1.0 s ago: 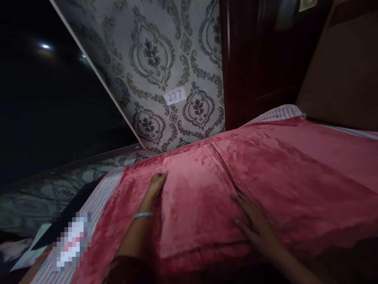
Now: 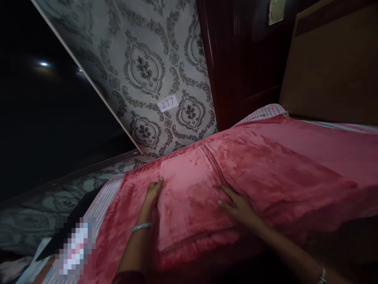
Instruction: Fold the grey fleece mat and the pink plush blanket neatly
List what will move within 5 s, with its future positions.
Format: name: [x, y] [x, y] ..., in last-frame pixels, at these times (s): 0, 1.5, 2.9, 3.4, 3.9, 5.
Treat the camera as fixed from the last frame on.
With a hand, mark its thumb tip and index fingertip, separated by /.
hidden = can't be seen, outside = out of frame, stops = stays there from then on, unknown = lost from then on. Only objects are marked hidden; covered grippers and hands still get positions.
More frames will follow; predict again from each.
pink plush blanket: [223, 183] [226, 184] [208, 183] [212, 187] [213, 186] [217, 185]
left hand: [163, 178]/[163, 187] [167, 201]/[160, 199] [176, 246]/[176, 224] unknown
right hand: [219, 201]/[215, 186] [232, 200]/[224, 191] [170, 165]/[171, 165] [165, 166]/[166, 166] [184, 157]/[187, 156] [205, 165]/[202, 155]

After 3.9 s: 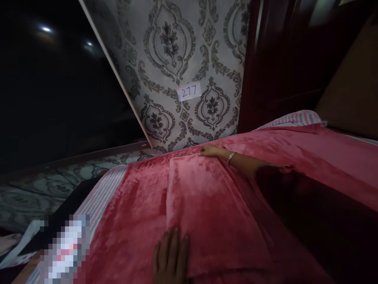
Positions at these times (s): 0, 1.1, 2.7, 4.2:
pink plush blanket: [236, 197] [247, 199] [239, 193] [253, 196]
left hand: [177, 261]/[186, 237] [233, 229]/[239, 212] [210, 152]/[211, 152] [237, 152]/[235, 153]
right hand: [198, 156]/[201, 155] [228, 171]/[223, 157] unknown

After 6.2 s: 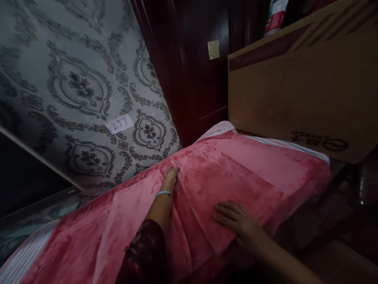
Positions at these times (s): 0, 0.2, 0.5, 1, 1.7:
right hand: [234, 237]/[211, 220] [233, 243]/[213, 223] [229, 185]/[225, 171] [221, 183]/[217, 173] [209, 195]/[205, 180]

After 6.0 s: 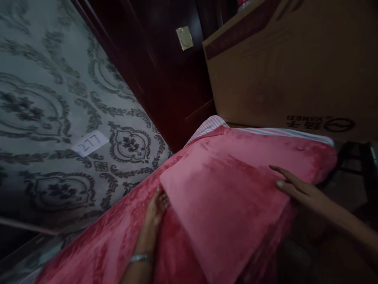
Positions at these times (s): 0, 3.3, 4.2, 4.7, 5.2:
pink plush blanket: [221, 207] outside outside [152, 266] [155, 254]
left hand: [162, 187]/[165, 191] outside outside [128, 283]/[123, 262] [117, 268]/[111, 250]
right hand: [272, 181]/[268, 168] [192, 235]/[199, 236] [178, 220]/[182, 222] [167, 202]/[166, 201] [172, 208]/[173, 187]

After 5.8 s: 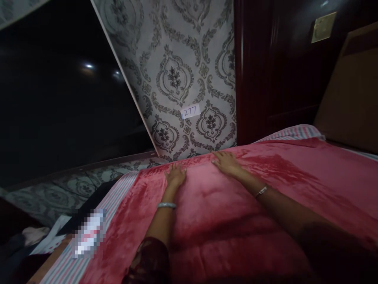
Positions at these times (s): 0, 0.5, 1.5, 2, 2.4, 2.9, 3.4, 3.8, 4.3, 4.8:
left hand: [184, 171]/[179, 166] [181, 176]/[176, 173] [191, 226]/[190, 209] [166, 227]/[160, 224] [165, 227]/[163, 228] [161, 227]/[163, 233] [160, 230]/[162, 238] [163, 225]/[162, 227] [165, 219]/[160, 210] [160, 222]/[155, 215]
right hand: [216, 162]/[215, 154] [220, 169]/[221, 164] [254, 216]/[247, 197] [276, 209]/[262, 197] [274, 209]/[268, 210] [278, 208]/[277, 215] [280, 210]/[284, 221] [277, 215]/[277, 215] [269, 206]/[270, 203] [276, 209]/[274, 205]

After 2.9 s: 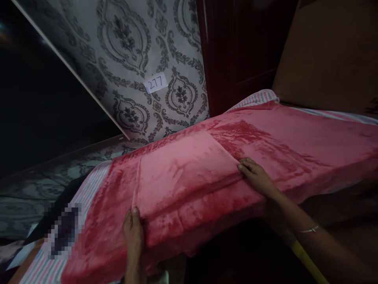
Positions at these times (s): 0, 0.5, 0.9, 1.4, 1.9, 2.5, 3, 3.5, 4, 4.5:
left hand: [136, 208]/[141, 212] [135, 211]/[140, 216] [138, 206]/[140, 208] [139, 200]/[134, 194] [135, 204]/[131, 200] [160, 158]/[156, 154] [148, 162]/[145, 162] [162, 164]/[158, 159] [203, 196]/[198, 175] [205, 197]/[197, 176]
right hand: [237, 165]/[237, 171] [238, 166]/[242, 174] [237, 171]/[237, 171] [230, 165]/[232, 163] [236, 166]/[235, 164] [189, 145]/[190, 140] [195, 144]/[196, 139] [189, 146]/[186, 140] [175, 154]/[171, 150] [176, 150]/[174, 145]

